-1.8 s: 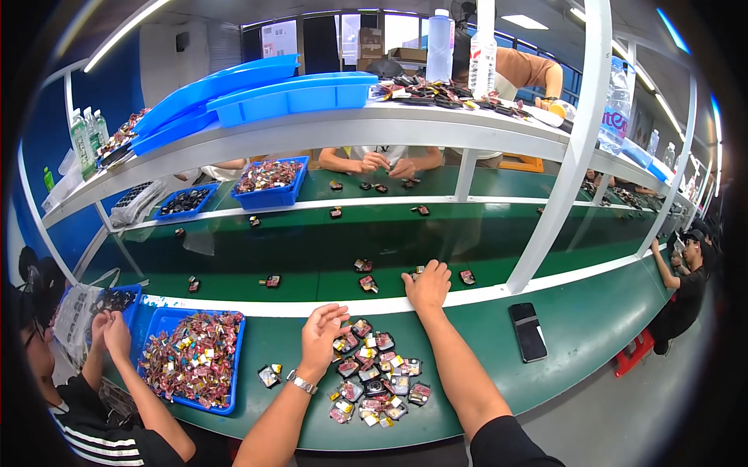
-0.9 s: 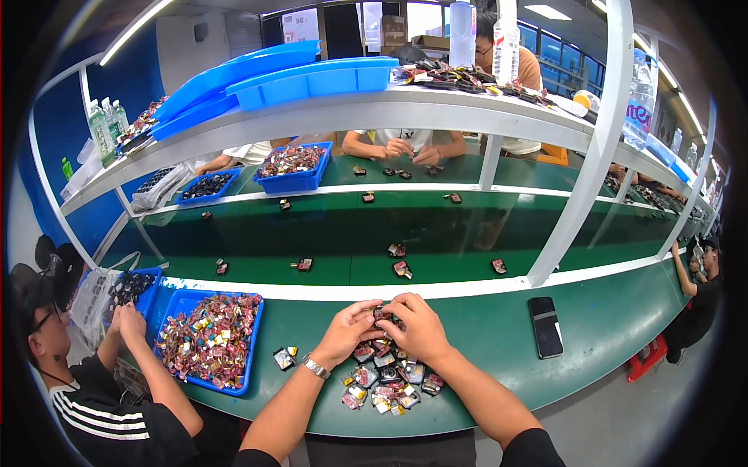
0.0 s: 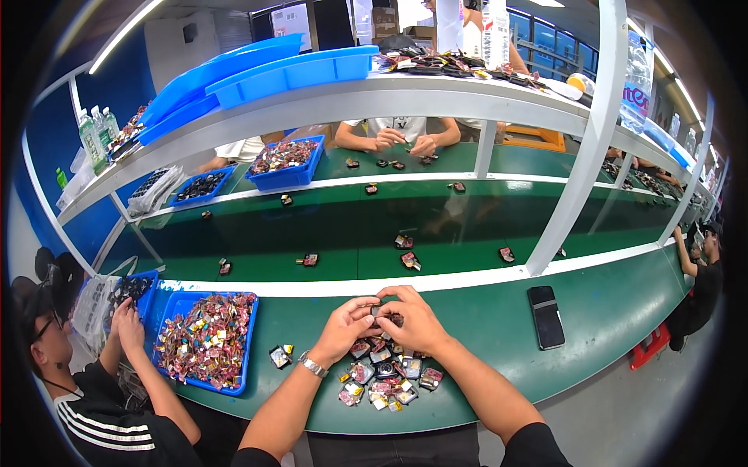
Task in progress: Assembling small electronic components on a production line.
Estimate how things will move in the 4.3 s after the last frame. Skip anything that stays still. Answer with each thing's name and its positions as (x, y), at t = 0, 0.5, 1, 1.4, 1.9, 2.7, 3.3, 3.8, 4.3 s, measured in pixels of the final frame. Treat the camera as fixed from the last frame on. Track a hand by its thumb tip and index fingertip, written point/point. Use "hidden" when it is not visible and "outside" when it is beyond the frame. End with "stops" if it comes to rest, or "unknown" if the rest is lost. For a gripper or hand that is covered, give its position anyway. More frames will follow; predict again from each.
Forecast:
small black casing with red circuit board: (379, 312) (387, 313) (389, 310) (387, 311) (388, 307) (381, 309) (384, 307) (416, 263) (416, 263)
small black casing with red circuit board: (410, 262) (410, 262) (410, 262) (410, 262) (410, 262) (410, 262) (410, 262) (428, 274) (438, 282)
left hand: (372, 318)/(378, 301) (370, 314)/(377, 304) (366, 312)/(373, 303) (366, 313)/(372, 302) (363, 312)/(367, 302) (363, 309)/(369, 300) (365, 311)/(370, 300) (356, 307)/(355, 290) (365, 309)/(367, 295)
right hand: (384, 320)/(384, 316) (382, 320)/(382, 317) (378, 321)/(376, 315) (377, 321)/(375, 314) (375, 321)/(369, 310) (375, 316)/(376, 308) (376, 305)/(378, 296) (423, 253)/(435, 242) (442, 279)/(448, 267)

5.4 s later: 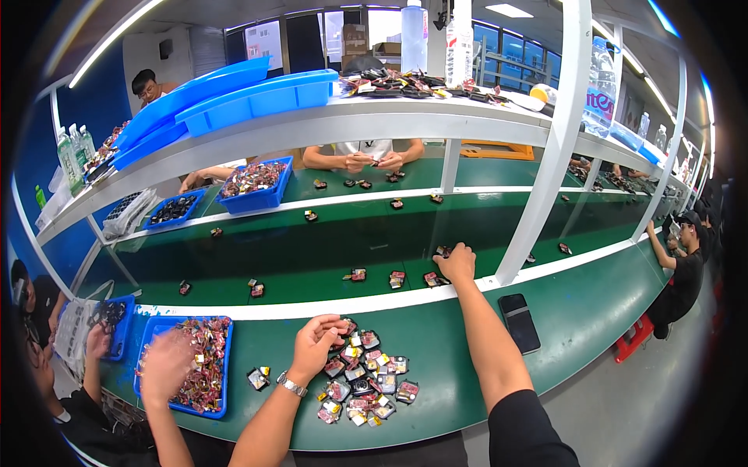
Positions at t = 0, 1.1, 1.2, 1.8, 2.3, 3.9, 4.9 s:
small black casing with red circuit board: (443, 252) (458, 268) (424, 289) (340, 336) (344, 336) (353, 336) (354, 336)
left hand: (334, 329)/(338, 319) (334, 328)/(338, 318) (333, 328)/(338, 319) (338, 327)/(350, 320) stops
right hand: (439, 258)/(455, 252) (440, 277)/(450, 255) (405, 307)/(410, 275) (361, 341)/(349, 325) (360, 340)/(358, 336) stops

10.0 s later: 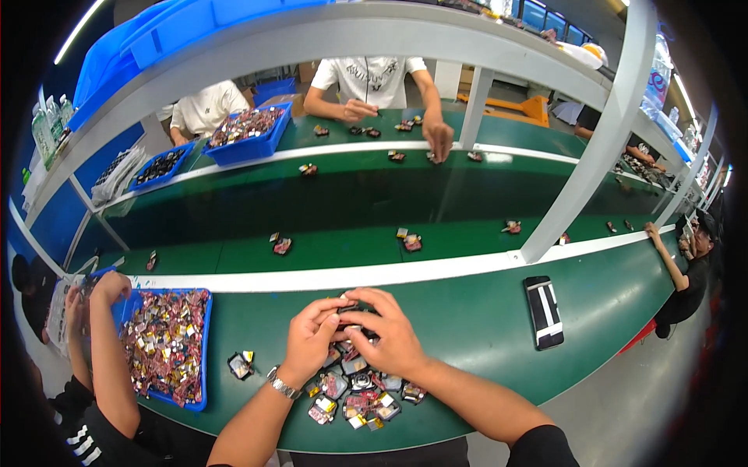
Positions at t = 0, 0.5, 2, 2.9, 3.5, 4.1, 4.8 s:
small black casing with red circuit board: (348, 313) (349, 311) (537, 228) stops
small black casing with red circuit board: (512, 226) (512, 226) hidden hidden (557, 277) (563, 280) (567, 283)
left hand: (336, 315)/(345, 302) (339, 311)/(350, 297) (303, 302)/(309, 296) (306, 300)/(312, 297) (316, 304)/(324, 301) stops
right hand: (352, 330)/(346, 316) (357, 319)/(356, 311) (541, 226)/(542, 229) (540, 224)/(546, 221) (558, 269)/(556, 265) (542, 291)/(566, 274) (561, 283)/(575, 265)

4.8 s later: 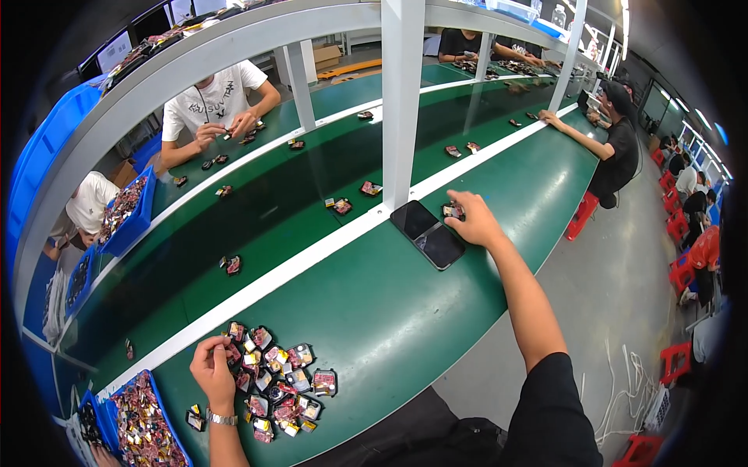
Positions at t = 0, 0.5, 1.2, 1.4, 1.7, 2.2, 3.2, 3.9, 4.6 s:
small black casing with red circuit board: (452, 211) (327, 301) (317, 323) stops
small black casing with red circuit board: (341, 205) (341, 205) (341, 205) (341, 205) (356, 190) (275, 243) (271, 314) hidden hidden
small black casing with red circuit board: (231, 265) (231, 265) (231, 265) (231, 265) (231, 265) (231, 265) (270, 238) (266, 301) (285, 316)
small black casing with red circuit board: (130, 349) (130, 349) (130, 349) (130, 349) (130, 349) (130, 349) (130, 349) (130, 349) (233, 277)
left hand: (217, 345)/(222, 340) (220, 341)/(224, 336) (227, 339)/(233, 336) (223, 340)/(228, 335) (222, 343)/(226, 337) (220, 342)/(225, 338) (204, 345)/(203, 334) (239, 346)/(239, 332) unknown
right hand: (447, 214)/(456, 189) (330, 316)/(323, 288) (383, 237)/(394, 202) (343, 225)/(350, 196) (359, 197)/(369, 179) (293, 248)/(291, 212) (271, 245)/(274, 225) (263, 312)/(260, 293) (248, 282)/(247, 270)

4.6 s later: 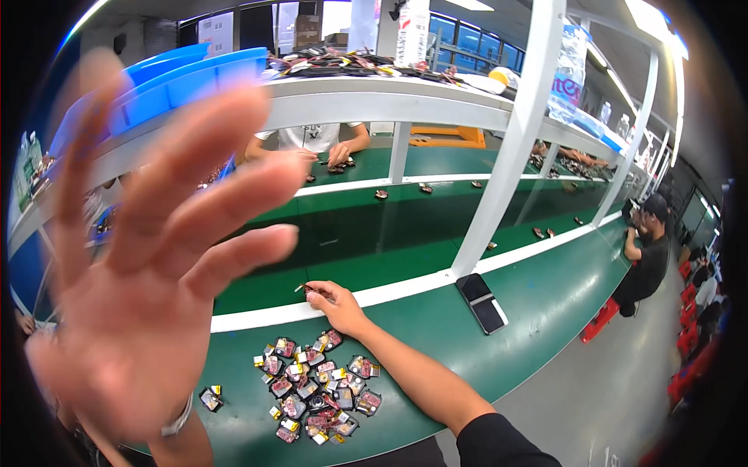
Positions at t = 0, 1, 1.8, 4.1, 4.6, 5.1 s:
small black casing with red circuit board: (310, 290) (288, 329) (279, 332) (267, 309) stops
small black device: hidden hidden hidden hidden (518, 105) (534, 102)
right hand: (306, 299)/(306, 288) (282, 343)/(276, 306) (282, 343)/(269, 312) unknown

